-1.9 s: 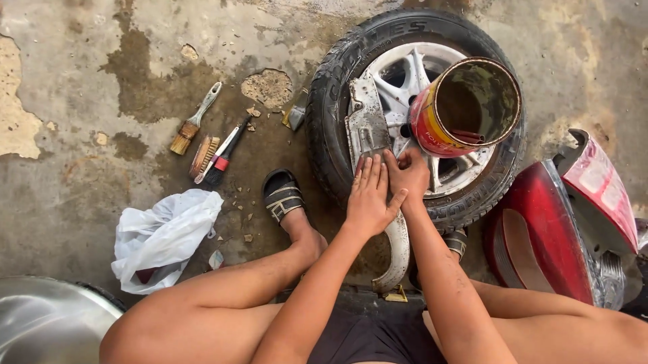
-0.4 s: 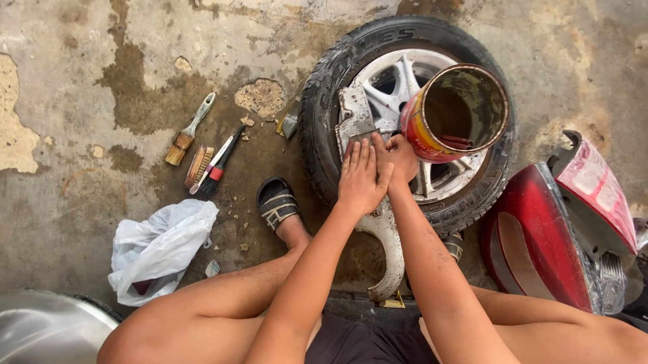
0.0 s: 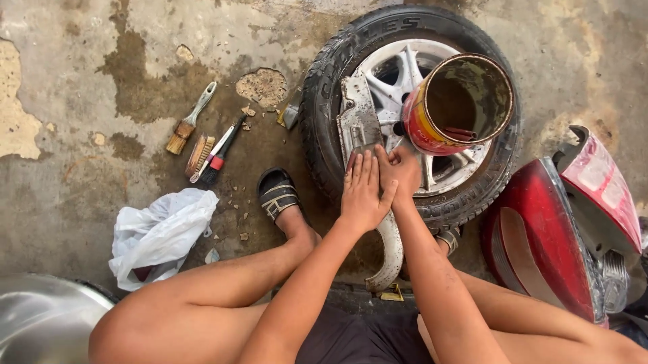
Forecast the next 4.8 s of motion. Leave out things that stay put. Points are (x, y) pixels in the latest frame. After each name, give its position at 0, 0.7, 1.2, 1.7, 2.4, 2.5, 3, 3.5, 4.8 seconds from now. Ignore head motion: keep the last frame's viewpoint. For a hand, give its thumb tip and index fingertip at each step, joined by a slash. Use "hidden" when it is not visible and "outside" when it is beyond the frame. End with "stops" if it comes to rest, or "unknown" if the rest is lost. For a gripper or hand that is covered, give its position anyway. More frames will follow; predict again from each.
reddish-brown sandpaper sheet: (367, 154) (371, 140) (371, 135) (371, 133) (383, 214) (386, 220) (383, 208) (369, 178) (370, 152)
left hand: (396, 184)/(375, 158) (397, 174)/(378, 145) (396, 168)/(378, 140) (395, 168)/(378, 137) (423, 252)/(393, 224) (425, 260)/(396, 233) (419, 246)/(393, 221) (400, 213)/(378, 191) (403, 190)/(377, 158)
right hand: (376, 149)/(387, 166) (380, 137)/(390, 154) (379, 132)/(389, 149) (381, 127)/(390, 147) (390, 209)/(404, 219) (392, 217)/(406, 227) (393, 205)/(404, 218) (377, 171)/(390, 182) (377, 145)/(395, 157)

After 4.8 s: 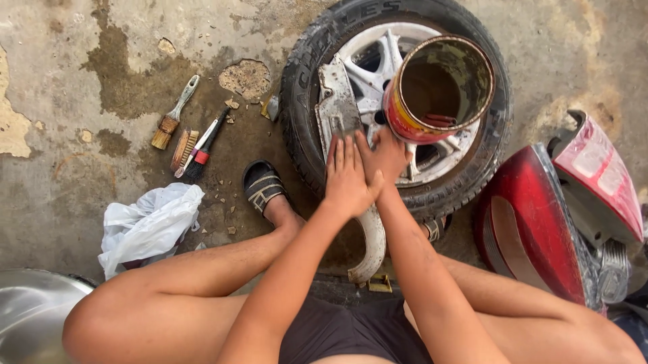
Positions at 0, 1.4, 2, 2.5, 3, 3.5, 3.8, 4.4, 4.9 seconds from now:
reddish-brown sandpaper sheet: (348, 141) (348, 136) (348, 137) (342, 134) (345, 134) (349, 160) (338, 139) (336, 137) (328, 109)
left hand: (382, 178)/(357, 146) (377, 174)/(354, 143) (383, 183)/(357, 145) (378, 178)/(352, 139) (379, 184)/(354, 141) (382, 214)/(357, 169) (371, 188)/(346, 146) (371, 189)/(345, 146) (362, 150)/(337, 117)
right hand: (357, 133)/(376, 145) (356, 129)/(368, 147) (357, 133)/(369, 146) (350, 128)/(363, 140) (352, 129)/(363, 139) (353, 160)/(365, 169) (342, 137)/(355, 147) (343, 137)/(357, 146) (335, 107)/(349, 117)

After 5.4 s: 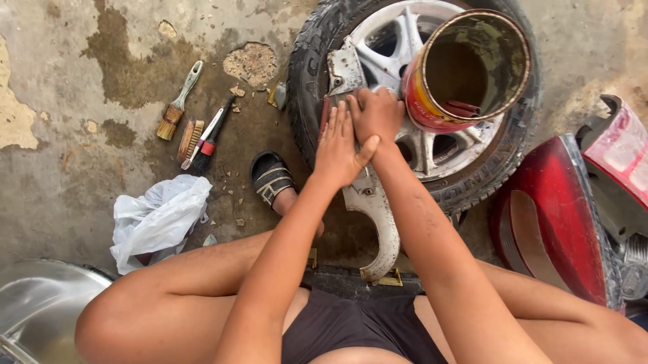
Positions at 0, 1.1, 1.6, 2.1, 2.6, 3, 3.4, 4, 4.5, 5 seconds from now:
reddish-brown sandpaper sheet: (342, 102) (379, 212) (375, 214) (369, 214) (397, 210) (389, 201) (391, 197) (394, 216) (384, 213) (392, 189)
left hand: (380, 142)/(351, 109) (396, 245)/(388, 218) (367, 228)/(368, 218) (360, 223)/(357, 221) (381, 233)/(381, 228) (367, 191)/(366, 185) (393, 147)/(358, 111) (391, 133)/(378, 86) (393, 125)/(387, 90) (386, 132)/(383, 96)
right hand: (347, 96)/(364, 108) (384, 205)/(400, 212) (387, 206)/(384, 210) (378, 228)/(371, 229) (388, 230)/(386, 210) (366, 229)/(381, 216) (370, 224)/(376, 197) (383, 240)/(378, 224) (372, 237)/(369, 223) (350, 221)/(369, 184)

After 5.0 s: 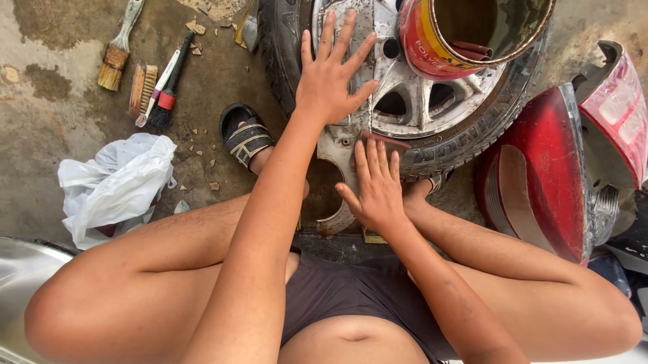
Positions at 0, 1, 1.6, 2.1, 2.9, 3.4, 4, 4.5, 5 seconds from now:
reddish-brown sandpaper sheet: (384, 147) (378, 132) (374, 81) (378, 67) (379, 105) (376, 81) (370, 46) (372, 27) (373, 7)
left hand: (378, 80)/(376, 33) (353, 64)/(359, 26) (350, 63)/(357, 26) (339, 51)/(340, 13) (332, 49)/(338, 13) (332, 50)/(334, 14) (329, 48)/(314, 9) stops
right hand: (337, 184)/(358, 142) (333, 166)/(356, 123) (331, 116)/(351, 75) (330, 101)/(353, 60) (336, 139)/(352, 99) (339, 120)/(354, 78) (332, 84)/(347, 46) (331, 67)/(345, 27) (324, 42)/(345, 5)

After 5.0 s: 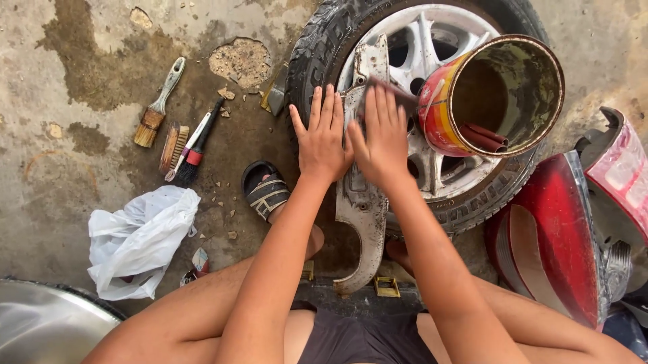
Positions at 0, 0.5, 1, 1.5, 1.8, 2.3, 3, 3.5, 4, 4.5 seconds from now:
reddish-brown sandpaper sheet: (393, 96) (396, 78) (397, 46) (398, 33) (398, 31) (396, 65) (398, 52) (401, 39) (400, 40) (395, 46)
worn silver metal chain guard: (364, 157) (364, 165) (366, 169) (366, 171) (370, 169) (371, 181) (368, 172) (370, 173) stops
left hand: (350, 125)/(340, 92) (350, 125)/(340, 94) (351, 123)/(340, 91) (366, 134)/(348, 92) (369, 134)/(350, 91) (367, 144)/(352, 99) (368, 137)/(349, 91) stops
right hand: (348, 124)/(368, 91) (344, 109)/(371, 74) (346, 66)/(380, 34) (346, 59)/(374, 27) (348, 54)/(375, 25) (340, 93)/(369, 60) (344, 79)/(376, 44) (347, 62)/(378, 29) (347, 60)/(377, 31) (346, 69)/(371, 40)

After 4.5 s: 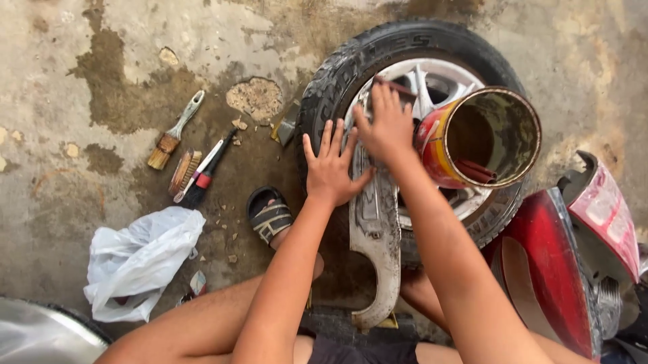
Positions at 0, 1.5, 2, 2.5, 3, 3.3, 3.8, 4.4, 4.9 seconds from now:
reddish-brown sandpaper sheet: (396, 92) (400, 196) (407, 247) (419, 236) (415, 220) (409, 194) (411, 200) (394, 195) (405, 232)
worn silver metal chain guard: (376, 202) (375, 204) (374, 204) (369, 199) (363, 189) (356, 189) (370, 202) (370, 203) (372, 198)
left hand: (374, 167)/(357, 127) (364, 160)/(362, 133) (363, 171)/(359, 141) (362, 170)/(354, 141) (358, 167)/(350, 139) (349, 163)/(347, 138) (359, 163)/(353, 150) (371, 146)/(362, 153) (371, 154)/(362, 150)
right hand: (353, 108)/(375, 86) (360, 222)/(379, 190) (377, 265)/(388, 241) (372, 261)/(391, 236) (360, 243)/(384, 208) (357, 211)/(379, 177) (359, 214)/(382, 181) (354, 219)/(375, 184) (358, 251)/(381, 218)

